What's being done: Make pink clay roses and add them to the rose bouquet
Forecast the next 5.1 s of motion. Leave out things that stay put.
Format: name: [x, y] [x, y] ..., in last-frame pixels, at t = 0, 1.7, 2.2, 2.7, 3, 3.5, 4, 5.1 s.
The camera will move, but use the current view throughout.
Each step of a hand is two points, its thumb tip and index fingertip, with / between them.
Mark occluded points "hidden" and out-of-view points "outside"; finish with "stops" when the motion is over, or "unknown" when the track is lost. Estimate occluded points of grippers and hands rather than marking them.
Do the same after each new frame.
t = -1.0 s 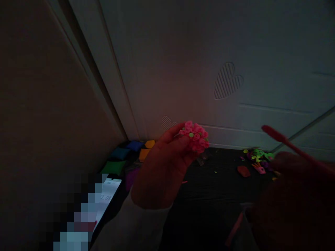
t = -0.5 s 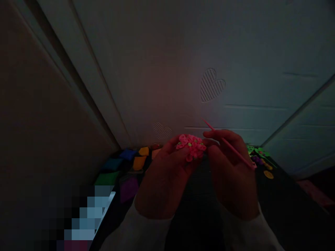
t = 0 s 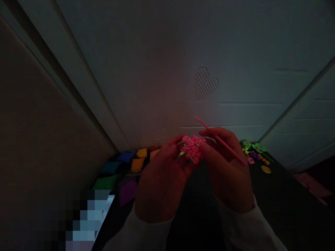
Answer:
pink clay rose bouquet: [192, 149] [175, 155] [191, 162] [189, 163] [188, 161] [188, 160] [179, 150] [206, 188]
pink sculpting stick: [220, 141] hidden [244, 214] [247, 206] [248, 202] [250, 195] [239, 156] [279, 155]
small green clay leaf: hidden [181, 159] [192, 164] [202, 169] [205, 167] [206, 165] [210, 151] [246, 143]
left hand: [176, 144]/[185, 137] [181, 166]/[157, 137] [193, 178]/[175, 144] [195, 175]/[177, 145] [197, 169]/[177, 143] [195, 171]/[177, 143] [182, 161]/[170, 135] [206, 188]/[209, 176]
right hand: [204, 148]/[210, 134] [210, 191]/[218, 174] [203, 177]/[209, 168] [204, 185]/[210, 169] [213, 177]/[219, 172] [210, 177]/[214, 168] [211, 154]/[212, 151] [244, 147]/[246, 145]

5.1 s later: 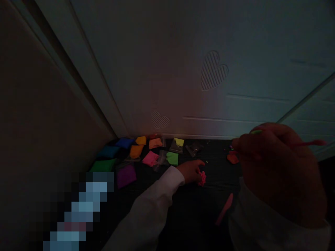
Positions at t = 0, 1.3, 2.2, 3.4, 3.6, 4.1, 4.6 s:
pink clay rose bouquet: [202, 178] [189, 179] stops
small green clay leaf: [256, 132] [199, 150] [199, 148] stops
left hand: [202, 178]/[206, 167] [191, 151]/[196, 147] [196, 154]/[197, 151] [190, 158]/[197, 146] stops
right hand: [253, 137]/[256, 133] [201, 151]/[201, 146] [202, 154]/[202, 148] [202, 150]/[202, 146] stops

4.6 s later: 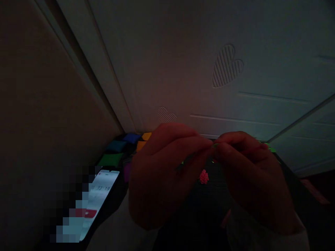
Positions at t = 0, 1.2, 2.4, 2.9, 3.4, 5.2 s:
pink clay rose bouquet: [204, 176] [203, 176] [211, 143] [216, 141] [220, 142] [221, 142]
pink sculpting stick: hidden [311, 141] [311, 151] hidden hidden hidden
small green clay leaf: [215, 145] [266, 130] [259, 136] [236, 151] [234, 150] hidden
left hand: [202, 155]/[211, 145] [207, 177]/[197, 172] [208, 149]/[205, 127] [210, 161]/[204, 124] [215, 166]/[205, 127] [217, 165]/[211, 128]
right hand: [218, 149]/[218, 144] [269, 132]/[270, 129] [259, 143]/[261, 137] [245, 163]/[260, 151] [235, 169]/[247, 152] unknown

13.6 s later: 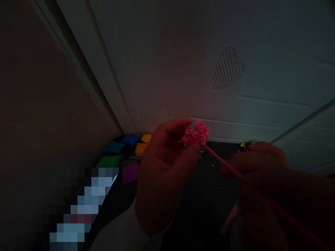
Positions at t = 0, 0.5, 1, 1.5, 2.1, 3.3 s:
pink clay rose bouquet: [196, 134] [197, 134] [197, 146] [198, 181] [193, 175] [190, 173]
pink sculpting stick: hidden [269, 181] hidden [230, 212] [232, 193] [222, 176]
left hand: [200, 145]/[193, 122] [197, 140]/[193, 122] [196, 146]/[193, 135] [201, 183]/[199, 174] [193, 176]/[191, 167] [191, 176]/[188, 165]

